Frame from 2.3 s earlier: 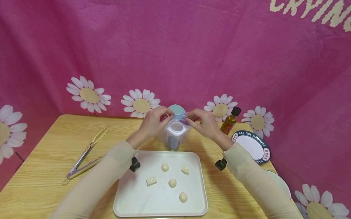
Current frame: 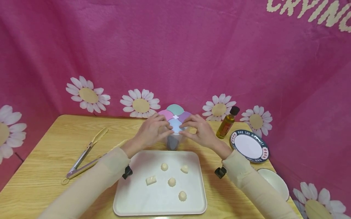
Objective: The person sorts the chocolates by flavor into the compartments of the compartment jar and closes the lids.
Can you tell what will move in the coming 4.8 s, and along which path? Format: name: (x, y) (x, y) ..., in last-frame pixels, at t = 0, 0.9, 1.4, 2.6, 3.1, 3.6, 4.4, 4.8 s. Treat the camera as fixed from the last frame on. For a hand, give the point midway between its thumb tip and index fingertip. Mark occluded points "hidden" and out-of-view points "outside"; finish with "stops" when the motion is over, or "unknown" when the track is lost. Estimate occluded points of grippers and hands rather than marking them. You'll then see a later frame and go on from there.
left hand: (175, 130) (180, 130) (168, 126) (162, 122) stops
right hand: (182, 129) (186, 119) (185, 125) (172, 129) (172, 128) (173, 125) (179, 117) (179, 116)

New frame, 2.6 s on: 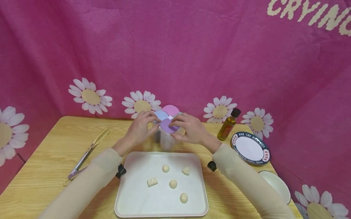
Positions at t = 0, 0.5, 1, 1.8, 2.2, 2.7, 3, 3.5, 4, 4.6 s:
metal tongs with yellow tips: (91, 153) (91, 153) (91, 153) (91, 153) (91, 153) (91, 153) (91, 153) (100, 154) (100, 154) (102, 148)
left hand: (163, 123) (163, 123) (163, 123) (163, 123) (163, 123) (144, 122) (125, 130) (104, 149) (102, 155) (105, 152)
right hand: (173, 130) (173, 130) (175, 127) (180, 118) stops

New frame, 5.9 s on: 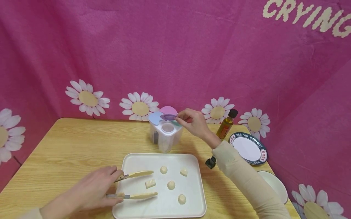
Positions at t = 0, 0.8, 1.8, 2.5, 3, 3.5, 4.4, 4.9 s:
metal tongs with yellow tips: (127, 186) (127, 187) (137, 140) (140, 128) (139, 130) (135, 147) (140, 169) (140, 170)
rectangular white chocolate: (150, 183) (151, 184) (165, 137) (167, 123) (165, 147) stops
left hand: (129, 186) (129, 186) (141, 142) (146, 129) (144, 131) (139, 148) (143, 168) (143, 169)

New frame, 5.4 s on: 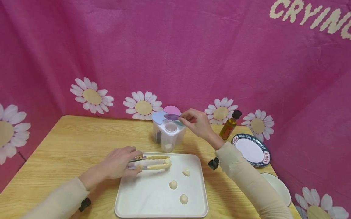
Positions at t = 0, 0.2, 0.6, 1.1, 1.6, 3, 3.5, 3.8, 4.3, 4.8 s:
metal tongs with yellow tips: (144, 163) (144, 155) (145, 141) (147, 131) (147, 129) (149, 176) (151, 182) (151, 183) (151, 181) (149, 158)
round white chocolate: (167, 161) (168, 151) (171, 137) (172, 125) (171, 124) hidden hidden hidden hidden hidden
round white chocolate: (173, 184) (173, 184) (173, 184) (173, 184) (173, 184) (173, 184) (173, 184) (173, 185) (173, 183) (173, 156)
left hand: (146, 162) (146, 155) (146, 143) (148, 132) (148, 131) (150, 174) (152, 180) (151, 180) (151, 178) (149, 157)

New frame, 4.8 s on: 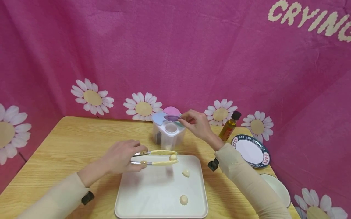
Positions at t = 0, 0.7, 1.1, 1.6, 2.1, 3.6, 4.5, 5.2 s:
metal tongs with yellow tips: (149, 158) (146, 134) (148, 130) (148, 131) (145, 137) (159, 192) (157, 186) (145, 149)
round white chocolate: (173, 157) (172, 129) (172, 125) (171, 126) hidden hidden hidden hidden
round white chocolate: (184, 200) (184, 200) (184, 200) (184, 200) (184, 200) (184, 199) (184, 189) (172, 146)
left hand: (149, 158) (147, 135) (149, 131) (150, 131) (146, 138) (159, 189) (157, 184) (145, 150)

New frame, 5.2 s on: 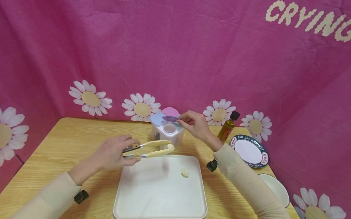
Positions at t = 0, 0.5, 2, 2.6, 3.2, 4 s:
metal tongs with yellow tips: (143, 150) (142, 133) (141, 138) (152, 163) (160, 171) (163, 170)
round white chocolate: (171, 147) (168, 126) hidden hidden hidden hidden
left hand: (144, 151) (142, 134) (142, 138) (153, 162) (161, 169) (164, 168)

